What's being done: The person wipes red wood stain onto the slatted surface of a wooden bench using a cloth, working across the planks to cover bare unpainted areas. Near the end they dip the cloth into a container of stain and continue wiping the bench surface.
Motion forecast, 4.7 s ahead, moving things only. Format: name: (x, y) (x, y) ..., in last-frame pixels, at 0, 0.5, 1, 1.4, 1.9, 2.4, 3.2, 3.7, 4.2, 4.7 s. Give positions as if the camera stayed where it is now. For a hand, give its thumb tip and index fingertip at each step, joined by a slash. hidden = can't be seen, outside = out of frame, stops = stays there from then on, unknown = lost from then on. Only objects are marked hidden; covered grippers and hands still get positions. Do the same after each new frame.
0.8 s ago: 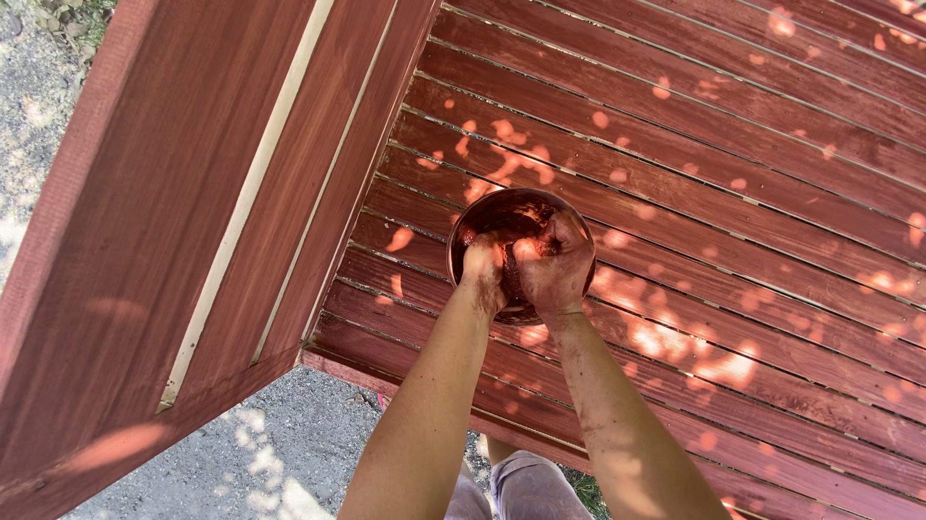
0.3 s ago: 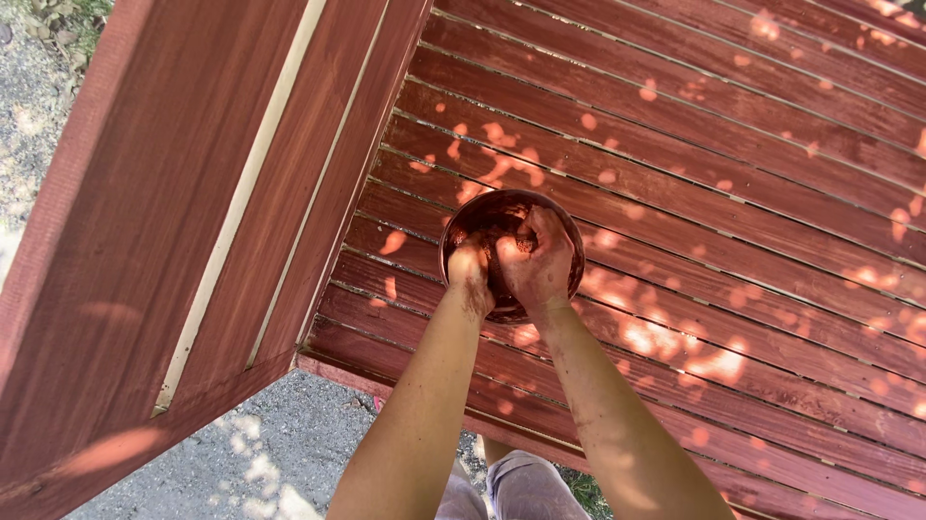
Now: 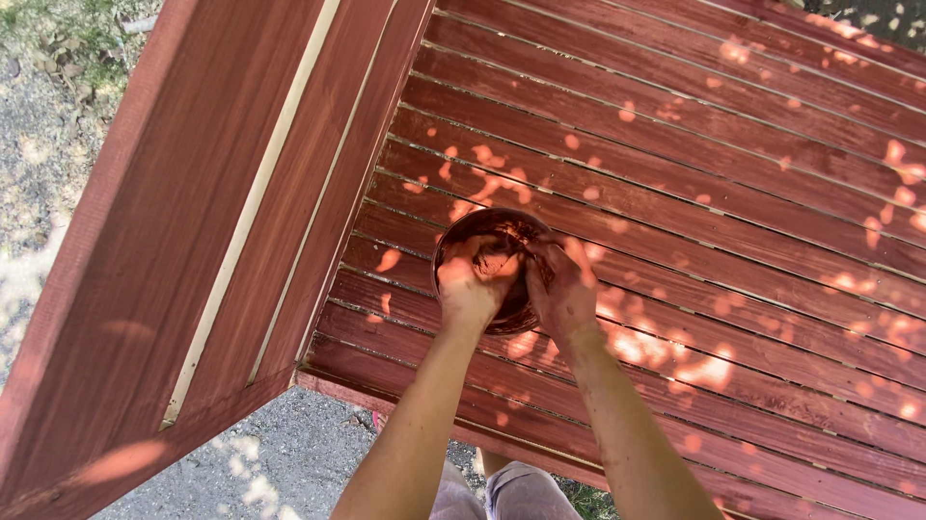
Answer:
red-stained cloth: (496, 266) (494, 277) (496, 256) (565, 180) (604, 176) (600, 251) (560, 392) (619, 419) (818, 446) (861, 498)
round plastic stain container: (495, 267) (495, 267) (503, 254) (569, 152) (583, 153) stops
left hand: (475, 233)/(486, 220) (511, 284)/(498, 278) (516, 265)/(496, 253) (577, 156)/(572, 127) (559, 134)/(566, 125) (574, 232)/(567, 218) (648, 313)/(645, 279) (849, 339)/(815, 323) outside outside
right hand: (530, 263)/(532, 244) (543, 292)/(574, 254) (544, 281)/(546, 271) (591, 193)/(577, 187) (643, 206)/(628, 205) (590, 257)/(611, 230) (552, 389)/(639, 286) (588, 406)/(618, 358) outside (907, 437)/(859, 394)

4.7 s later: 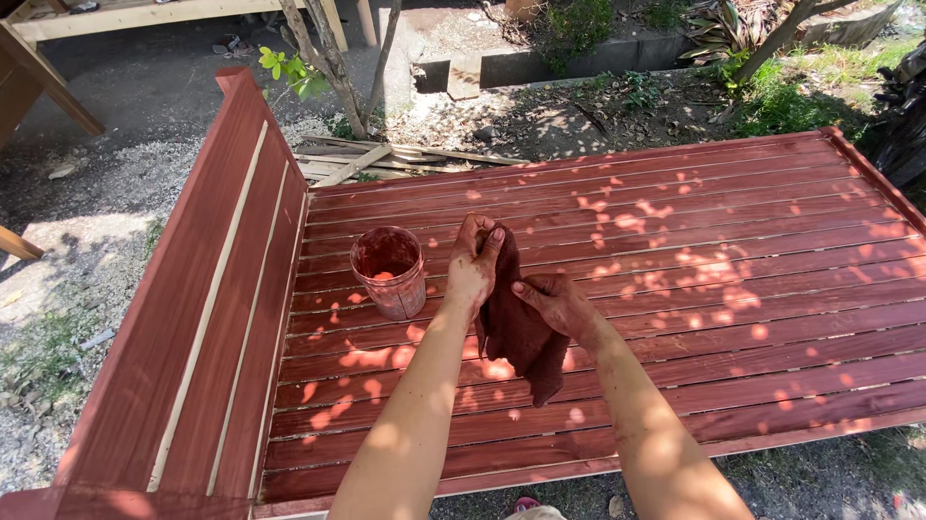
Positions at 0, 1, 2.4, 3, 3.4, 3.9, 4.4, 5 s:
red-stained cloth: (521, 321) (511, 307) (505, 302) (490, 295) (491, 285) (488, 279) (491, 278) (504, 306)
left hand: (506, 221)/(498, 225) (459, 307)/(448, 294) (437, 275)/(422, 273) (395, 279)/(388, 268) (423, 281)/(406, 267) (412, 275)/(402, 260) (413, 259)/(400, 255) (486, 273)/(487, 269)
right hand: (509, 283)/(512, 286) (532, 263)/(531, 246) (561, 250)/(571, 231) (553, 240)/(546, 230) (550, 219)/(553, 208) (550, 231)/(556, 212) (545, 231)/(554, 232) (492, 273)/(489, 264)

